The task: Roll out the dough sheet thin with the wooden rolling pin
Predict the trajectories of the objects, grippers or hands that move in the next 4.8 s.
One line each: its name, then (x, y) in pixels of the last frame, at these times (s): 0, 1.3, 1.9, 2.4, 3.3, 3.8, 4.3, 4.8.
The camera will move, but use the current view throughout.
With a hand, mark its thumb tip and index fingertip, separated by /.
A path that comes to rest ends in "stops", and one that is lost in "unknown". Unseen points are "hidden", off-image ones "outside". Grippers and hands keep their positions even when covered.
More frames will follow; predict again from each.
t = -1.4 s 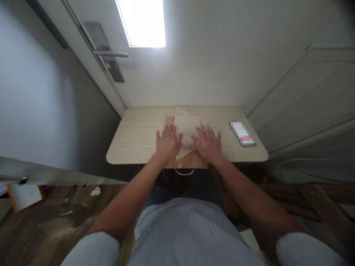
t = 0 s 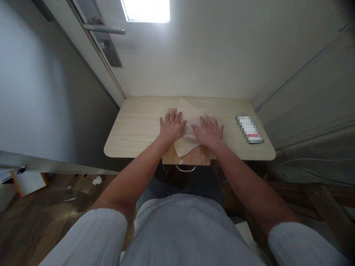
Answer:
wooden rolling pin: (190, 136) (195, 153) (192, 147) (192, 158) (189, 148) (189, 155) (190, 160) (189, 157)
left hand: (185, 123)/(181, 113) (189, 153)/(184, 136) (193, 145)/(189, 130) (186, 167)/(185, 149) (185, 130)/(182, 119) (184, 140)/(182, 127) (181, 151)/(180, 137) (181, 147)/(181, 134)
right hand: (194, 126)/(202, 118) (197, 158)/(203, 143) (196, 144)/(201, 133) (199, 162)/(199, 155) (198, 142)/(203, 131) (197, 155)/(202, 142) (196, 166)/(201, 150) (196, 161)/(201, 146)

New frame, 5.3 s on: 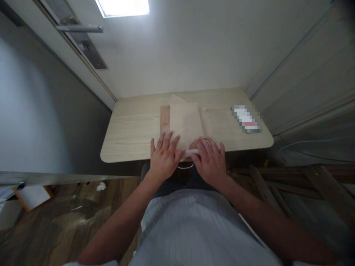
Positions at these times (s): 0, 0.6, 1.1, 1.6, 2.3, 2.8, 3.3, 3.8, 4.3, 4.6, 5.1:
wooden rolling pin: (187, 153) (185, 149) (191, 130) (190, 133) (191, 145) (193, 154) (181, 131) (177, 129) (177, 139) (174, 144) (169, 149)
left hand: (183, 150)/(180, 136) (175, 150)/(170, 136) (183, 110)/(179, 106) (181, 124)/(179, 113) (182, 148)/(181, 133) (186, 168)/(180, 148) (169, 143)/(157, 128) (172, 110)/(168, 105) (169, 126)/(167, 115) (166, 132)/(168, 121) (160, 137)/(162, 127)
right hand: (193, 155)/(195, 143) (201, 153)/(200, 148) (199, 132)/(200, 127) (199, 126)/(203, 118) (201, 149)/(206, 135) (205, 158)/(203, 151) (196, 134)/(195, 128) (186, 123)/(188, 115) (180, 145)/(186, 131) (173, 161)/(181, 142) (167, 179)/(172, 156)

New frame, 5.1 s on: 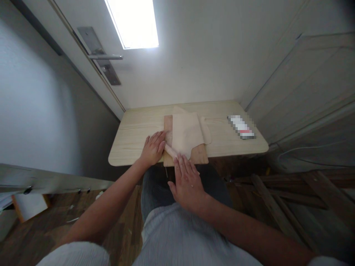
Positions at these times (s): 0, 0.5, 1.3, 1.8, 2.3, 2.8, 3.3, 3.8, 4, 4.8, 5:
wooden rolling pin: (172, 153) (175, 150) (190, 128) (192, 129) (204, 132) (201, 133) (202, 142) (201, 144) (197, 132) (198, 136) (198, 139)
thin pale dough sheet: (186, 132) (186, 132) (175, 135) (167, 137) stops
wooden cutting board with metal handle: (184, 139) (184, 139) (178, 140) stops
left hand: (164, 142)/(166, 133) (163, 154)/(161, 150) (196, 167)/(195, 166) (207, 161)/(202, 153) (200, 133)/(197, 134) (193, 123)/(193, 117) (195, 136)/(194, 126) (195, 143)/(190, 130) (191, 122)/(188, 117) (191, 129)/(188, 121) (191, 132)/(189, 124)
right hand: (171, 181)/(175, 159) (183, 159)/(184, 156) (199, 134)/(197, 130) (202, 134)/(199, 129) (205, 133)/(202, 131) (208, 129)/(208, 123) (209, 146)/(211, 135) (209, 147)/(208, 141) (205, 136)/(203, 132) (205, 133)/(207, 127) (205, 136)/(207, 129)

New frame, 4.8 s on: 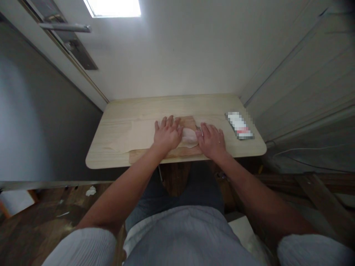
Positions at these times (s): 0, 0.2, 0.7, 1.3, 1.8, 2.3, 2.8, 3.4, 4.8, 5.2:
wooden rolling pin: (190, 136) (190, 139) (192, 149) (191, 133) (185, 127) (181, 120) (143, 121) (166, 94) (206, 3) (194, 131)
thin pale dough sheet: (152, 134) (152, 134) (152, 134) (152, 134) (154, 134) (154, 134) (167, 129) (163, 123) (178, 62) (170, 129)
left hand: (182, 128)/(180, 118) (182, 132)/(180, 121) (183, 149)/(182, 135) (135, 150)/(131, 140) (122, 141)/(118, 140) (119, 123)/(118, 122) unknown
right hand: (198, 133)/(201, 125) (198, 137)/(201, 128) (199, 156)/(204, 141) (205, 146)/(205, 141) (193, 138)/(195, 136) (184, 138)/(188, 134) (151, 138)/(158, 136) (166, 118)/(168, 117) (201, 67)/(204, 66) (197, 140)/(197, 142)

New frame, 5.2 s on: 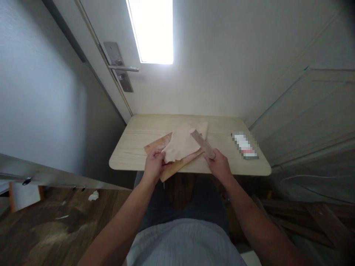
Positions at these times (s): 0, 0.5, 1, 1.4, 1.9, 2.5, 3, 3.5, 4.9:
wooden rolling pin: (204, 146) (200, 118) (205, 119) (197, 118) (217, 118) (223, 127) (196, 144) (198, 140) (186, 148)
left hand: (167, 153)/(163, 155) (164, 151)/(162, 154) (166, 148)/(164, 150) (164, 142)/(162, 144) (166, 141)/(165, 143) (167, 158)/(164, 153) (166, 158)/(163, 157) (187, 129)/(186, 128) (183, 135)/(186, 128)
right hand: (206, 155)/(206, 156) (198, 132)/(205, 129) (203, 132)/(210, 130) (202, 130)/(207, 126) (214, 130)/(217, 129) (215, 137)/(219, 139) (200, 150)/(203, 149) (206, 144)/(208, 146) (185, 160)/(189, 148)

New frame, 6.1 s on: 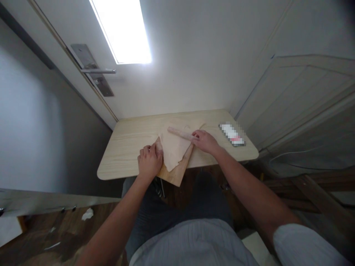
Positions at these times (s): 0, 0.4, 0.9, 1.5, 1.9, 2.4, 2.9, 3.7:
wooden rolling pin: (184, 134) (184, 135) (176, 128) (184, 132) (185, 131) (184, 130) (187, 128) (191, 136)
left hand: (160, 151)/(156, 145) (167, 158)/(159, 151) (166, 157)/(158, 152) (177, 119)/(175, 118) (177, 119)/(174, 118) (178, 125)/(175, 125) (180, 120)/(178, 115) (184, 131)/(182, 125)
right hand: (193, 140)/(193, 137) (194, 139)/(192, 135) (187, 132)/(184, 127) (192, 123)/(194, 125) (193, 123)/(195, 128) (191, 128)/(199, 132) (193, 121)/(196, 123) (197, 134)/(201, 127)

